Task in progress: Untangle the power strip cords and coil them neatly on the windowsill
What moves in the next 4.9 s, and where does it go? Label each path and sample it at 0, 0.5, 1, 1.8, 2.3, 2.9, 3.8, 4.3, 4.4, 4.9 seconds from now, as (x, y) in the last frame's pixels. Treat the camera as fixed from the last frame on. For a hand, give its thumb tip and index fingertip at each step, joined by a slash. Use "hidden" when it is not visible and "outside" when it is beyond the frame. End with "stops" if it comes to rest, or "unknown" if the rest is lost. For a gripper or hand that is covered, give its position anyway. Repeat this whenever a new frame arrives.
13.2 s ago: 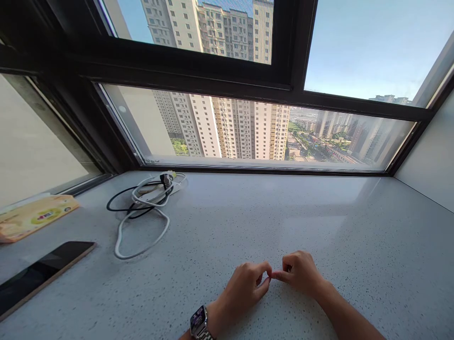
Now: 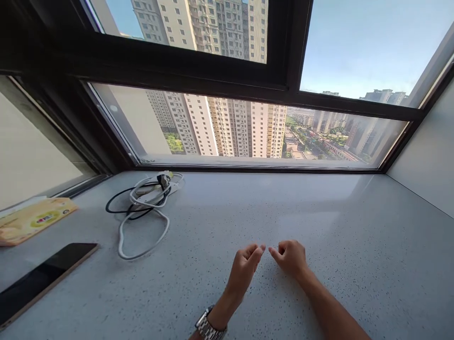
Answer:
left hand: (267, 242)/(254, 262) (276, 264)/(261, 274) (277, 264)/(267, 281) (277, 265)/(269, 278) (276, 276)/(266, 279) (279, 272)/(265, 279) (281, 269)/(262, 278) (281, 267)/(263, 280) (277, 264)/(267, 272) (256, 256)/(256, 238)
right hand: (271, 247)/(283, 258) (273, 251)/(288, 263) (267, 263)/(280, 280) (270, 259)/(280, 273) (263, 267)/(281, 274) (263, 271)/(282, 274) (264, 272)/(279, 277) (262, 270)/(275, 277) (266, 261)/(270, 267) (274, 252)/(277, 234)

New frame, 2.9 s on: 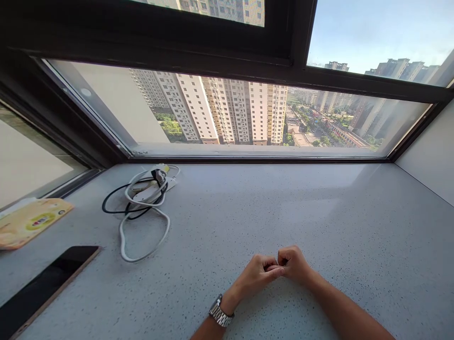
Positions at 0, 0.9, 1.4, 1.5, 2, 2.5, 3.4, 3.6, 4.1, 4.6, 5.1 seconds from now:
left hand: (284, 270)/(270, 275) (286, 267)/(267, 274) (285, 265)/(268, 276) (281, 261)/(272, 266) (260, 251)/(259, 233) (256, 246)/(245, 228) unknown
right hand: (267, 266)/(286, 268) (268, 267)/(283, 270) (267, 266)/(279, 270) (270, 257)/(274, 261) (278, 246)/(280, 229) unknown

